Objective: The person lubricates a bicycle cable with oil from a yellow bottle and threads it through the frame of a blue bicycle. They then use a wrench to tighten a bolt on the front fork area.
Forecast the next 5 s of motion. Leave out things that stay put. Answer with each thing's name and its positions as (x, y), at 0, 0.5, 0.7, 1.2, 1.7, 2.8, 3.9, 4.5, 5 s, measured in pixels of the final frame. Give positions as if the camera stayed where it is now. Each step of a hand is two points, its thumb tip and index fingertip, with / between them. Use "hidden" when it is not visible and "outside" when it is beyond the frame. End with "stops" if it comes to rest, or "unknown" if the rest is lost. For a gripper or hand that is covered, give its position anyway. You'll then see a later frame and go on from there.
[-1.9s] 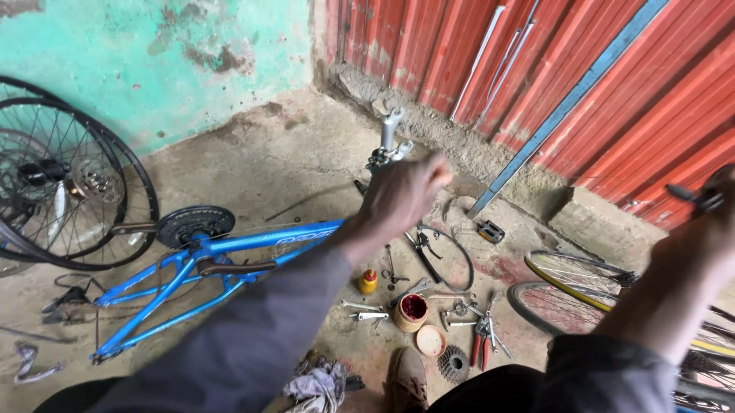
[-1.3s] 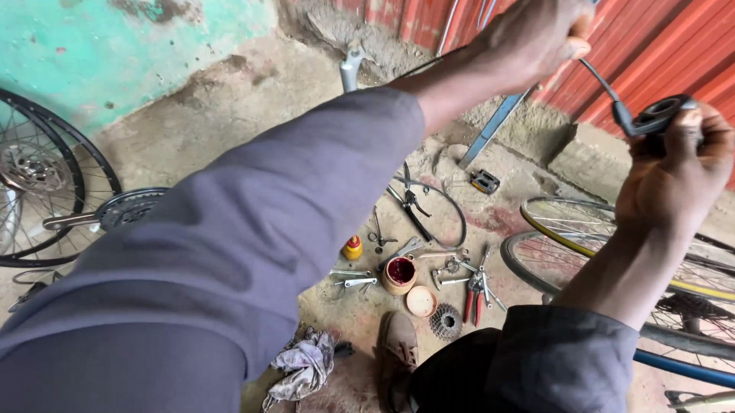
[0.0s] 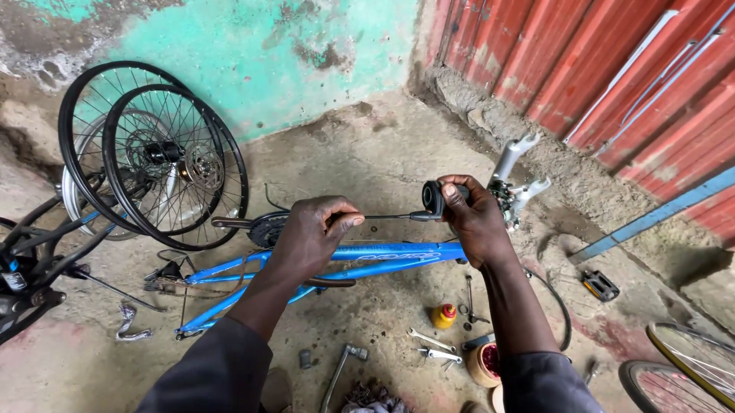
black twist-grip gear shifter: (438, 200) (421, 207) (421, 215) (552, 263) (690, 314) hidden (539, 324) stops
gear cable with housing: (382, 217) (375, 218) (380, 213) (420, 226) (568, 207) (528, 289) (486, 271) (487, 281) (485, 284)
left hand: (356, 214)/(359, 218) (353, 205)/(355, 213) (357, 207)/(361, 214) (405, 224)/(407, 225) (395, 268)/(391, 270) (439, 243)/(436, 243) (437, 243)/(434, 244) stops
right hand: (448, 184)/(439, 180) (431, 191)/(425, 201) (432, 189)/(425, 209) (433, 238)/(431, 238) (722, 278)/(698, 277) (558, 328)/(556, 335) (439, 258)/(441, 244) (436, 248)/(438, 255) (431, 250)/(434, 251)

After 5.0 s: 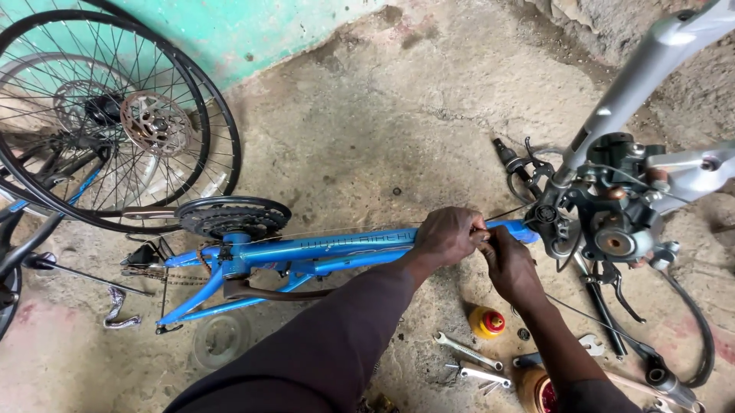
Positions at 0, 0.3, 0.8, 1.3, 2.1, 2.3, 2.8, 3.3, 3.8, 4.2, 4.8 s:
gear cable with housing: (568, 307) (557, 291) (470, 247) (449, 257) (446, 264) (445, 264) (447, 268) (450, 261) (451, 260) (453, 252) (453, 253)
left hand: (481, 235)/(476, 236) (478, 258)/(478, 252) (285, 320)/(291, 309) (254, 257)/(257, 252) (262, 263)/(274, 243) (262, 263)/(273, 262) (263, 265)/(275, 256) (262, 264)/(276, 254) (256, 265)/(270, 265) (261, 269)/(265, 263) (256, 258)/(253, 255)
right hand: (478, 242)/(485, 242) (479, 264)/(484, 267) (484, 257)/(489, 257) (488, 265)/(491, 267) (485, 273)/(485, 277) (485, 274)/(485, 278) (482, 274)/(484, 280) (488, 271)/(488, 273) (488, 263)/(485, 272) (484, 255)/(483, 263) (486, 260)/(485, 264)

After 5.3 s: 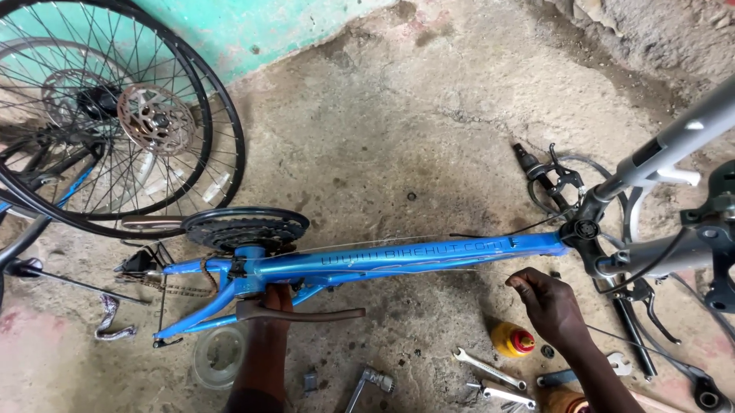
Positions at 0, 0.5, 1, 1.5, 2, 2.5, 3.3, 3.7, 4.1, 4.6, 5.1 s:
gear cable with housing: (473, 270) (480, 261) (522, 264) (540, 264) (546, 262) (544, 263) (527, 269) (528, 264) (537, 267) (595, 262) outside
left hand: (288, 269)/(275, 267) (307, 277)/(294, 275) (300, 280)/(290, 273) (272, 283)/(284, 273) (280, 277)/(288, 269) (280, 278)/(290, 264) (289, 281)/(283, 270) (298, 275)/(283, 271) (326, 362)/(334, 344) (480, 287)/(470, 263) (476, 268)/(448, 246)
right hand: (513, 282)/(509, 286) (521, 272)/(519, 282) (526, 261)/(530, 265) (532, 256)/(536, 264) (535, 255)/(541, 265) (539, 257)/(546, 270) (535, 257)/(544, 272) (538, 258)/(543, 272) (531, 258)/(538, 271) (553, 273)/(547, 279) (557, 289)/(567, 280)

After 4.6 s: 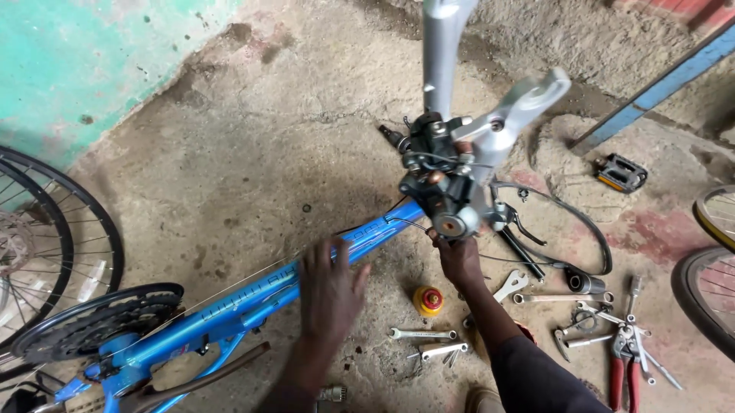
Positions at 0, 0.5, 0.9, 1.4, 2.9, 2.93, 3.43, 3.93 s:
black twist-grip gear shifter: (583, 282) (583, 282) (587, 291) (579, 295) (553, 287) (553, 286) (559, 283) (560, 277)
gear cable with housing: (413, 225) (545, 231) stops
blue bicycle frame with silver fork: (276, 287) (293, 276) (301, 276) (298, 278) (323, 266) (323, 267) (376, 277) (380, 277)
left hand: (366, 273)/(350, 254) (363, 254)/(332, 245) (371, 250)/(335, 243) (368, 251)/(332, 251) (319, 224)/(313, 207) (300, 215)/(293, 200) (593, 69)/(508, 74) (563, 98)/(529, 118)
right hand: (430, 231)/(429, 237) (439, 243)/(447, 231) (583, 301)/(603, 284) (568, 307)/(589, 295) (528, 289)/(554, 283) (529, 289)/(554, 282) (532, 288)/(557, 277) (540, 278)/(555, 272)

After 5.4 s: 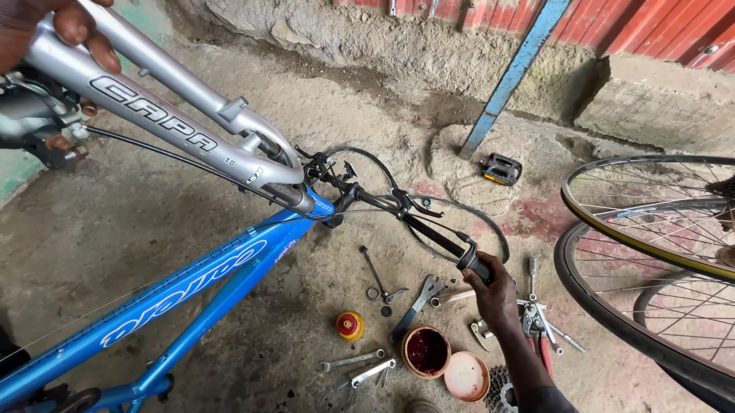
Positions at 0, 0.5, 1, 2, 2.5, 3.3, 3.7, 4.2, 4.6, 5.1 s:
black twist-grip gear shifter: (474, 265) (476, 263) (464, 264) (428, 240) (418, 235) (418, 237) (419, 239) (420, 240) stops
blue bicycle frame with silver fork: (201, 279) (199, 280) (192, 287) (201, 295) (202, 292) (200, 293) (202, 295) (208, 304) (217, 299) (207, 302)
right hand: (461, 271)/(474, 254) (462, 272)/(474, 250) (454, 271)/(461, 248) (427, 250)/(434, 234) (418, 247)/(429, 237) (417, 249)/(429, 237) (419, 252)/(431, 239) (423, 255)/(430, 242) (422, 259)/(431, 251) (419, 258)/(429, 249)

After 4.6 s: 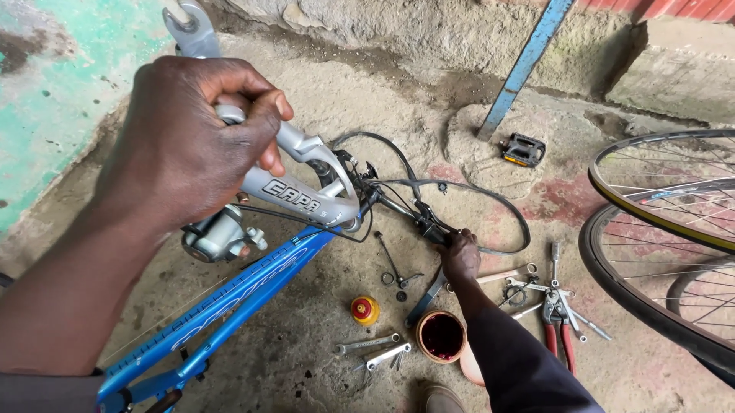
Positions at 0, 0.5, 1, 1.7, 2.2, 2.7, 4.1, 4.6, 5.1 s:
jar of red grease: (441, 336) (441, 336) (441, 336) (441, 336) (441, 336) (441, 336) (441, 336) (441, 328) (521, 357)
silver folding hex key set: (387, 356) (387, 356) (387, 356) (387, 356) (387, 356) (387, 356) (400, 345) (370, 386) (386, 383)
left hand: (269, 108)/(283, 119) (240, 89)/(255, 101) (230, 82)/(244, 91) (275, 104)/(282, 120) (254, 112)/(257, 126) (215, 347)/(218, 362) (389, 366)/(383, 347) (363, 410)/(358, 400) (377, 404)/(380, 396)
right hand: (436, 247)/(445, 238) (433, 246)/(443, 236) (433, 243)/(444, 233) (441, 244)/(450, 237) (500, 289)/(501, 284) (568, 313)/(559, 308) outside/(498, 402) (420, 346)/(460, 297) (501, 367)/(555, 338)

